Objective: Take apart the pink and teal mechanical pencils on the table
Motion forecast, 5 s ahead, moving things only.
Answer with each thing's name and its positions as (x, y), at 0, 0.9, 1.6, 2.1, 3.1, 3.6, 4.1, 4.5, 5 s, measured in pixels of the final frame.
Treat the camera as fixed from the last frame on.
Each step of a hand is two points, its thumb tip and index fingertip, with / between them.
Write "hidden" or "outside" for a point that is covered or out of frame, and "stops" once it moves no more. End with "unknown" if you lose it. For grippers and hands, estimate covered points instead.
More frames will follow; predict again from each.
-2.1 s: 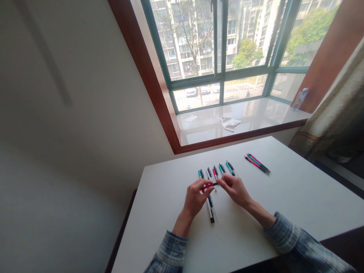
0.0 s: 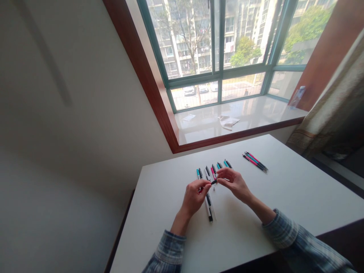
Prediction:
pink pencil barrel: (204, 187) (202, 189) (193, 181) (191, 181) (191, 182) (190, 183) (190, 183) (191, 183) (197, 188)
black pencil grip sleeve: (214, 182) (218, 178) (224, 169) (221, 190) (219, 197) stops
thin white lead tube: hidden hidden (189, 168) (189, 167) (189, 168) (189, 168) (190, 168) (190, 169) (204, 180)
left hand: (210, 185)/(212, 186) (211, 185)/(212, 187) (191, 174)/(195, 174) (189, 173)/(193, 174) (189, 174)/(194, 175) (189, 174)/(193, 175) (190, 174)/(194, 175) (190, 174)/(194, 175) (203, 183)/(204, 186)
right hand: (218, 180)/(217, 174) (222, 177)/(221, 169) (230, 167)/(229, 164) (219, 186)/(216, 177) (223, 204)/(215, 189) (226, 206)/(216, 198) (224, 204)/(218, 201) (222, 204)/(217, 201) (220, 191)/(218, 186)

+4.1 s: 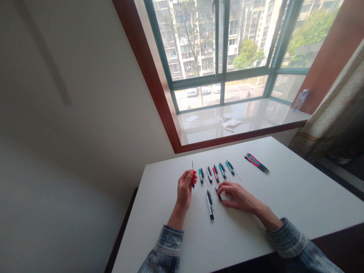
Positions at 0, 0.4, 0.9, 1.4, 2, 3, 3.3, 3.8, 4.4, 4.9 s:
pink pencil barrel: (193, 180) (194, 180) (200, 185) (205, 191) hidden hidden hidden hidden (205, 191) (201, 187)
thin white lead tube: (193, 166) (193, 167) (207, 178) (216, 186) (209, 178) (209, 178) (209, 178) (209, 178) (216, 185) (230, 183)
left hand: (193, 172)/(197, 173) (194, 172)/(197, 173) (206, 180)/(206, 183) (217, 189)/(217, 192) (208, 180)/(209, 184) (208, 180)/(208, 184) (208, 180)/(208, 183) (208, 181)/(209, 184) (214, 188)/(216, 191) (210, 183)/(211, 186)
right hand: (226, 202)/(219, 199) (224, 201)/(219, 199) (222, 188)/(220, 184) (222, 186)/(222, 184) (223, 186)/(222, 180) (224, 190)/(221, 192) (223, 191)/(220, 193) (223, 190)/(219, 191) (218, 186)/(216, 185) (234, 170)/(229, 171)

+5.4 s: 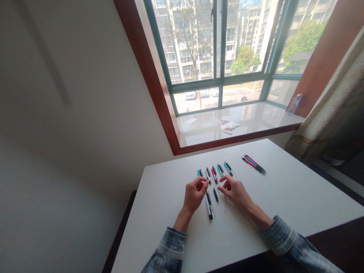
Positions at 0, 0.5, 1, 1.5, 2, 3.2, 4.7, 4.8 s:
right hand: (219, 187)/(220, 184) (226, 190)/(226, 191) (230, 187)/(228, 188) (225, 188)/(222, 189) (221, 192)/(218, 197) (221, 194)/(216, 196) (222, 190)/(217, 188) (225, 189)/(221, 189)

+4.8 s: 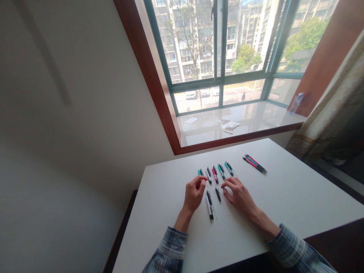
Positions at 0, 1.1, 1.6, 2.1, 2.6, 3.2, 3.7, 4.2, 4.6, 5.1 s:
pink pencil barrel: (199, 184) (200, 184) (199, 184) (201, 188) (206, 187) (213, 188) (219, 185) (224, 177) (217, 185) (217, 186)
left hand: (205, 180)/(208, 182) (205, 181)/(208, 181) (204, 181)/(208, 179) (204, 178)/(204, 177) (203, 177)/(201, 176) (207, 180)/(205, 183) (213, 186)/(212, 184) (211, 184)/(211, 182) (210, 184)/(211, 182) (208, 182)/(209, 181)
right hand: (225, 189)/(222, 189) (225, 194)/(222, 196) (225, 195)/(223, 197) (225, 195)/(222, 198) (225, 195)/(222, 198) (221, 197)/(218, 192) (226, 187)/(225, 183) (232, 181)/(234, 181) (225, 188)/(227, 188) (222, 193)/(222, 190)

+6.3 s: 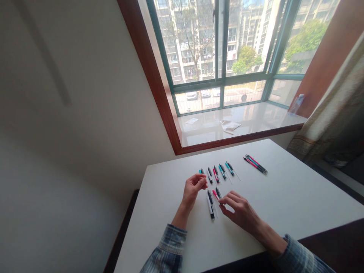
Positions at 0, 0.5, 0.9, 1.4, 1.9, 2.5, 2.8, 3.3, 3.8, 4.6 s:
left hand: (207, 179)/(206, 178) (207, 179)/(207, 178) (208, 179)/(207, 178) (208, 179)/(207, 179) (209, 180)/(207, 181) (221, 198)/(219, 196) (222, 200)/(220, 198) (221, 197)/(221, 188) (214, 184)/(214, 179) (214, 183)/(214, 180)
right hand: (223, 205)/(219, 206) (220, 214)/(218, 213) (221, 215)/(219, 214) (223, 209)/(219, 211) (224, 208)/(221, 211) (226, 200)/(224, 197) (224, 198)/(223, 198) (223, 193)/(222, 194) (224, 197)/(223, 200) (222, 199)/(222, 200)

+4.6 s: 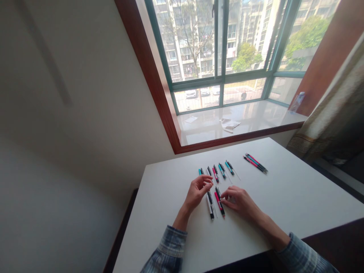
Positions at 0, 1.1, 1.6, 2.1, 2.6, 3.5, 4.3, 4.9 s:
left hand: (214, 184)/(214, 180) (212, 183)/(213, 182) (212, 191)/(212, 198) (213, 191)/(214, 198) (214, 192)/(215, 197) (214, 193)/(215, 196) (217, 197)/(217, 196) (216, 195)/(216, 195)
right hand: (222, 200)/(221, 200) (227, 192)/(226, 195) (227, 204)/(225, 203) (225, 203)/(224, 205) (224, 197)/(221, 199) (228, 197)/(225, 199) (228, 205)/(224, 207) (230, 209)/(226, 212)

